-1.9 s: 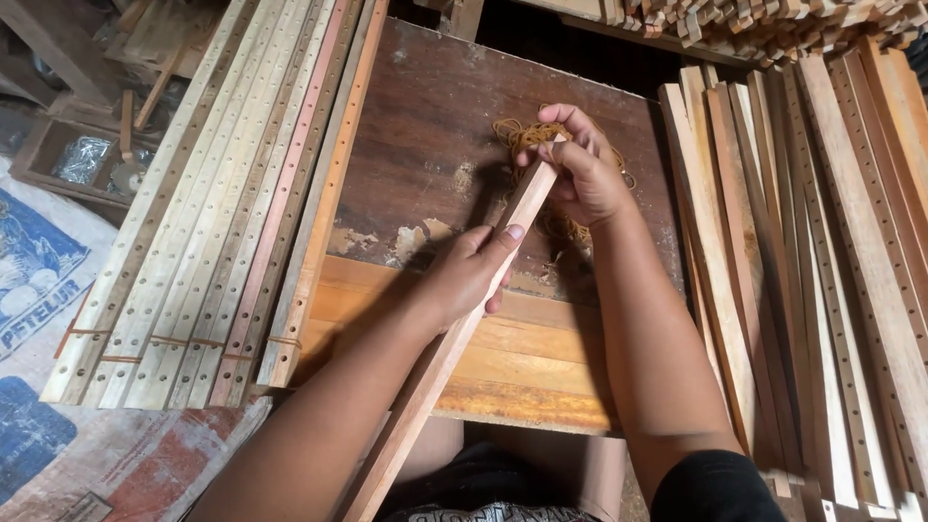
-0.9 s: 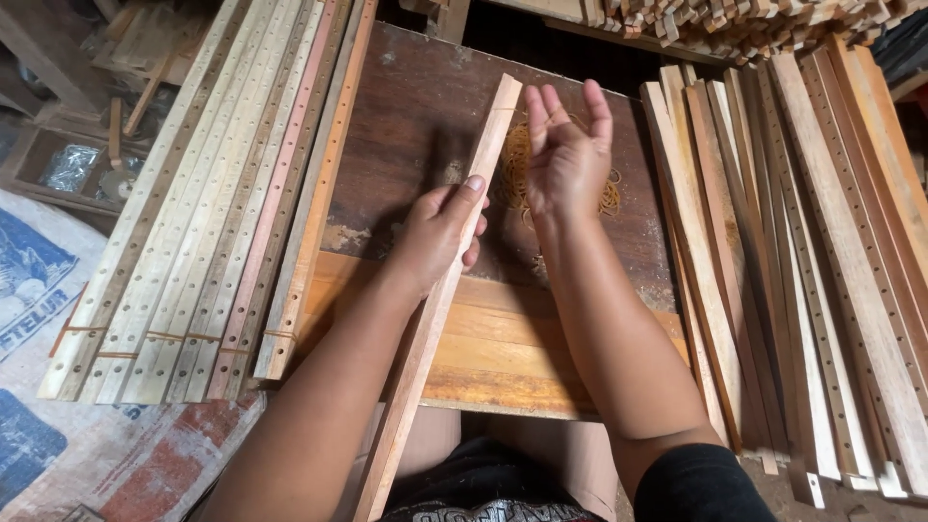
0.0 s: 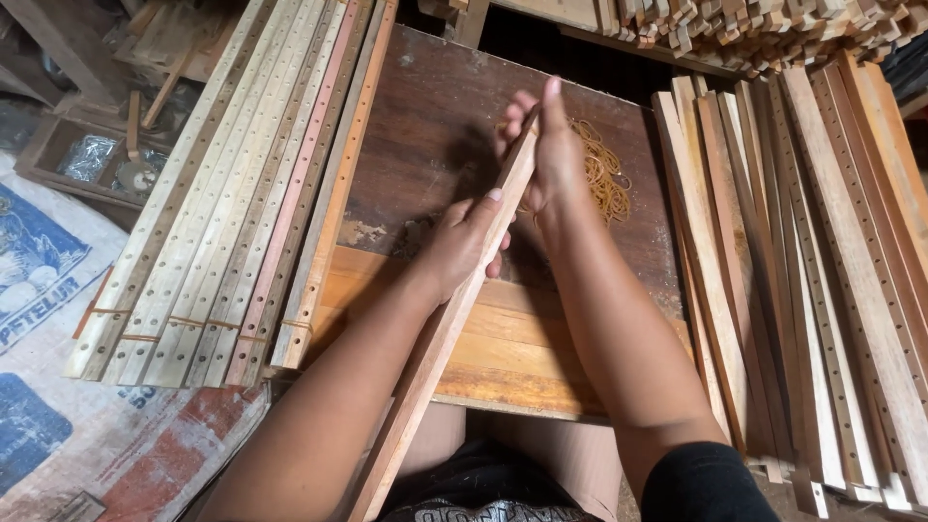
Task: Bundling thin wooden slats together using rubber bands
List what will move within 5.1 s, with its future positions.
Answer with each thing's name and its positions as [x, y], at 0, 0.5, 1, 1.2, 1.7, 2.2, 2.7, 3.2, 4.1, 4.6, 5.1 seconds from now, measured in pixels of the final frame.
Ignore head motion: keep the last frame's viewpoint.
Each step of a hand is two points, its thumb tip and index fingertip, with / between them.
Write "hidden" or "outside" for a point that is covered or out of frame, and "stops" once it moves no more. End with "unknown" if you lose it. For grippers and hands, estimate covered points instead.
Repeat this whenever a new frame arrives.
pinkish pair of drilled wooden slats: [458, 307] [466, 298] [517, 268] [511, 274] [470, 247] [445, 234] [421, 215] [362, 194] [342, 188] [340, 194] [359, 185]
tan rubber band: [532, 125] [542, 126] [652, 80] [641, 90] hidden hidden hidden hidden hidden hidden hidden
left hand: [493, 194]/[509, 221] [504, 201]/[504, 219] [528, 256]/[543, 236] [526, 258]/[533, 238] [483, 200]/[465, 191] [374, 237]/[340, 205] [299, 279]/[298, 283] [300, 291]/[276, 277] [293, 404]/[189, 384] [251, 417]/[151, 396] [416, 450]/[393, 415]
right hand: [563, 83]/[514, 91] [516, 135]/[517, 151] [665, 85]/[620, 89] [648, 94]/[610, 96] [482, 192]/[497, 182] [444, 227]/[451, 200] [423, 186]/[429, 180] [371, 170]/[368, 163] [345, 175]/[354, 168] [342, 178]/[354, 166] [379, 188]/[389, 169]

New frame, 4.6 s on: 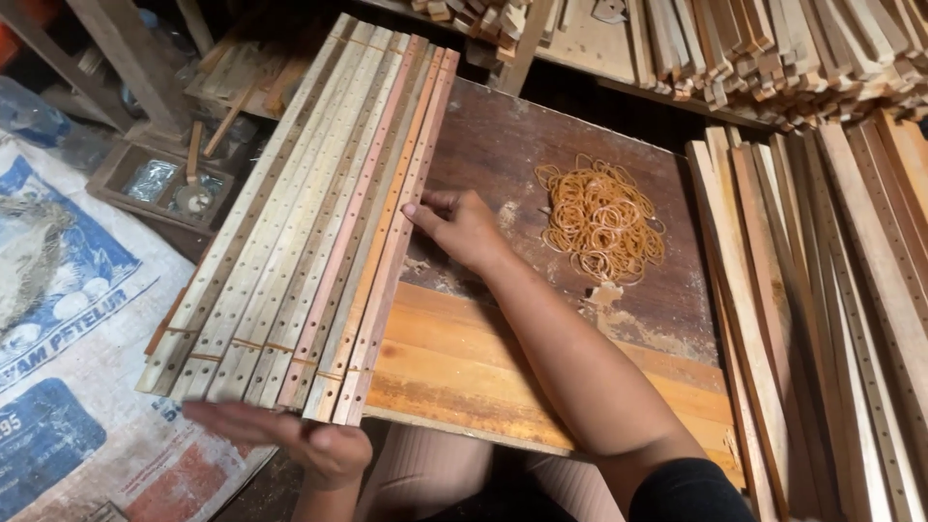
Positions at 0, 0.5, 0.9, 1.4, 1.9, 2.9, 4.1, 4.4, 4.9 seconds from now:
light brown drilled wooden slat: [884, 297] [884, 297] [884, 297] outside [802, 235] [645, 271] [633, 275] [632, 262] [653, 253]
pale cream drilled wooden slat: hidden hidden hidden hidden [904, 331] [879, 328] [687, 196] [638, 218] [632, 254]
left hand: [312, 432]/[231, 402] [477, 483]/[447, 445] [663, 238]/[641, 193] [653, 259]/[640, 226] [672, 281]/[665, 257] [627, 256]/[631, 270] [623, 260]/[622, 265] [619, 250]/[622, 261] [622, 240]/[634, 244]
right hand: [409, 211]/[418, 200] [444, 222]/[451, 205] [752, 297]/[786, 270] outside [780, 382]/[799, 350] [865, 449]/[904, 441] [702, 393]/[707, 360] [650, 389]/[657, 347] [631, 394]/[633, 334]

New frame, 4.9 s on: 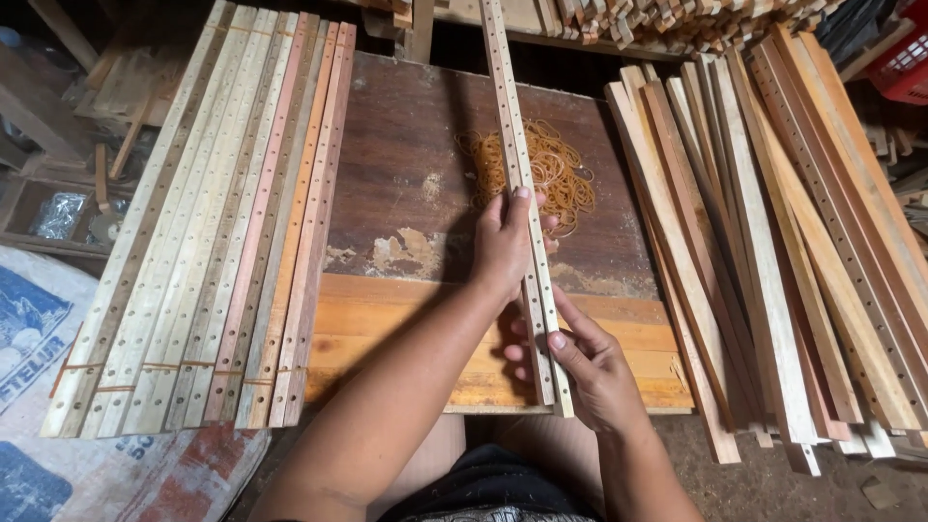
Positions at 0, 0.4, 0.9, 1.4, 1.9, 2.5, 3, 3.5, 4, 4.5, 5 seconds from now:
light brown drilled wooden slat: [515, 196] [502, 204] [506, 205] [508, 201] [509, 194] [469, 242] [465, 255] [462, 246] [463, 233] [479, 254] [500, 276]
pale cream drilled wooden slat: [529, 203] [512, 211] [515, 209] [518, 204] [519, 197] [480, 242] [475, 255] [474, 246] [474, 234] [488, 259] [511, 280]
tan rubber band: hidden hidden hidden hidden hidden hidden hidden [567, 180] [572, 120] [593, 87] [601, 81]
left hand: [524, 191]/[540, 193] [511, 173]/[513, 168] [511, 175]/[479, 178] [520, 177]/[523, 177] [522, 173]/[521, 171] [487, 153]/[491, 163] [486, 151]/[484, 169] [490, 149]/[486, 167] [493, 137]/[494, 157] [522, 175]/[516, 190] [554, 205]/[545, 219]
right hand: [550, 339]/[547, 281] [534, 364]/[533, 304] [530, 449]/[544, 313] [510, 420]/[528, 315] [508, 422]/[525, 318] [505, 453]/[490, 358] [588, 177]/[581, 178] [571, 177]/[568, 175] [566, 123]/[566, 113] [597, 67]/[604, 76] [609, 75]/[605, 70]

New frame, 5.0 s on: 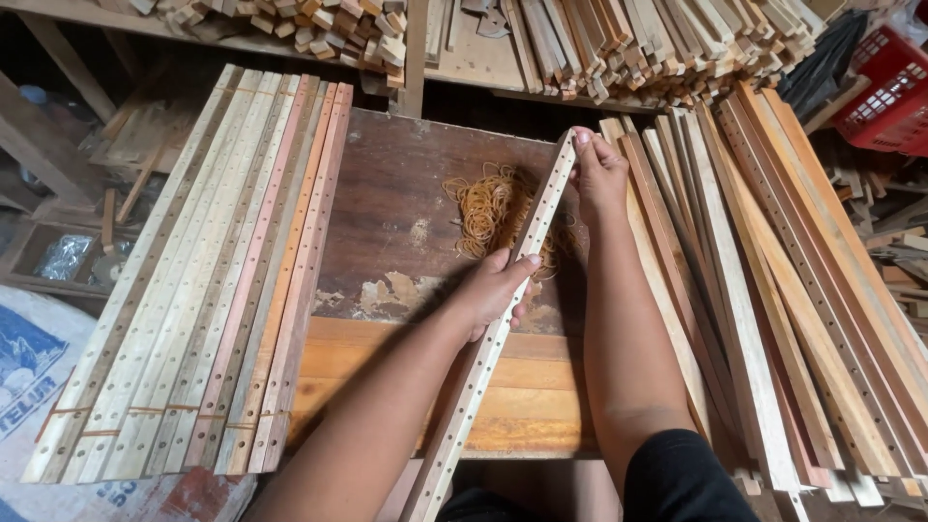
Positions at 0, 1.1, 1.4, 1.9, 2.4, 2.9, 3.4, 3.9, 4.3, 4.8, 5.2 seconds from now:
light brown drilled wooden slat: [486, 331] [475, 329] [468, 321] [467, 312] [477, 316] [478, 314] [478, 317] [480, 317] [476, 314] [513, 272] [513, 258]
pale cream drilled wooden slat: [497, 334] [487, 331] [478, 321] [478, 314] [489, 318] [490, 315] [490, 318] [491, 319] [488, 316] [524, 275] [523, 257]
tan rubber band: [576, 139] [565, 143] [556, 136] [535, 112] [545, 115] [537, 120] [539, 124] [539, 122] [505, 114] [557, 84] [468, 74]
left hand: [536, 258]/[529, 271] [528, 251]/[523, 260] [507, 229]/[506, 245] [501, 232]/[504, 241] [519, 244]/[521, 248] [515, 237]/[518, 245] [517, 241]/[519, 250] [518, 240]/[515, 254] [500, 226]/[504, 247] [516, 241]/[533, 268] [536, 255]/[541, 278]
right hand: [583, 134]/[579, 130] [571, 119]/[554, 126] [609, 116]/[591, 121] [553, 103]/[562, 100] [545, 89]/[544, 98] [532, 103]/[525, 108] [547, 99]/[528, 105] [565, 103]/[521, 129] [500, 172]/[499, 174] [540, 143]/[542, 155] [493, 222]/[510, 218]

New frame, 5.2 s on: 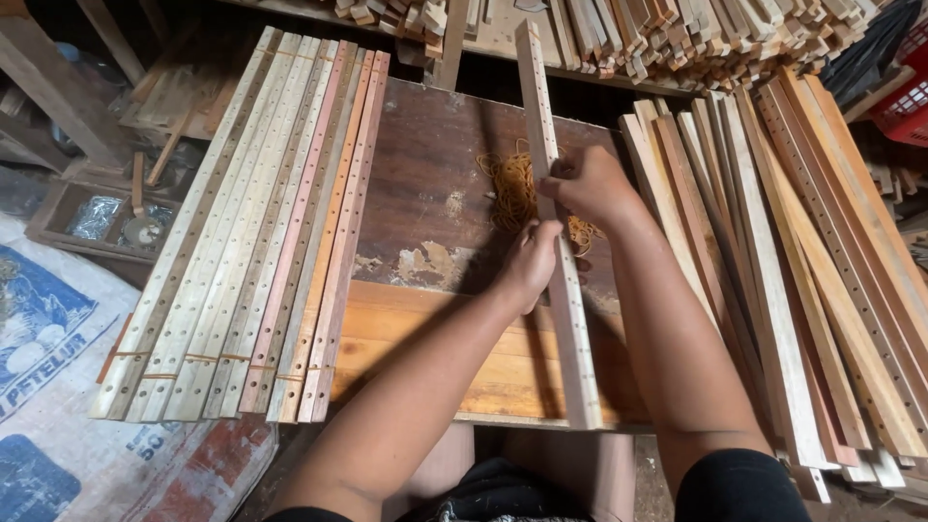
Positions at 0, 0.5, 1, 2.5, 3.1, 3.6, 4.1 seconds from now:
light brown drilled wooden slat: [552, 225] [566, 231] [512, 229] [446, 358] [451, 345] [466, 339] [478, 305]
pale cream drilled wooden slat: [563, 225] [573, 228] [512, 223] [457, 361] [461, 348] [477, 341] [489, 308]
tan rubber band: [529, 36] [418, 111] [284, 201] hidden hidden hidden hidden
tan rubber band: hidden hidden hidden hidden [599, 158] [593, 187] [616, 173]
left hand: [578, 221]/[578, 246] [567, 218]/[550, 249] [471, 224]/[472, 193] [477, 348]/[470, 311] [481, 298]/[480, 312] [504, 276]/[499, 287] [528, 219]/[524, 238]
right hand: [535, 189]/[551, 188] [559, 211]/[550, 193] [531, 247]/[502, 223] [495, 236]/[490, 244] [589, 155]/[588, 147] [590, 190]/[593, 185] [617, 157]/[619, 140]

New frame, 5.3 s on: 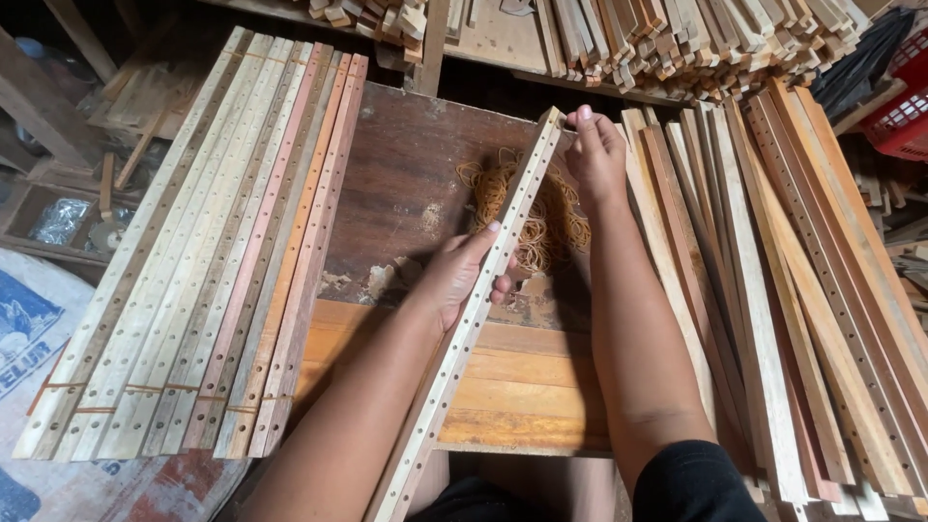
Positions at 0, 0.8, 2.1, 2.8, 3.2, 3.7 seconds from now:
light brown drilled wooden slat: [463, 312] [453, 316] [467, 317] [442, 322] [460, 260] [338, 240]
pale cream drilled wooden slat: [474, 315] [465, 319] [479, 320] [454, 325] [469, 261] [350, 242]
tan rubber band: [560, 123] [531, 109] [562, 122] [515, 111] [498, 87] [348, 94]
left hand: [497, 223]/[502, 247] [479, 220]/[495, 232] [504, 228]/[505, 254] [475, 210]/[475, 230] [429, 418]/[411, 346] [316, 386]/[300, 356]
right hand: [586, 109]/[572, 119] [554, 102]/[542, 112] [592, 103]/[548, 111] [487, 191]/[495, 205] [489, 141]/[489, 149] [352, 161]/[363, 172]

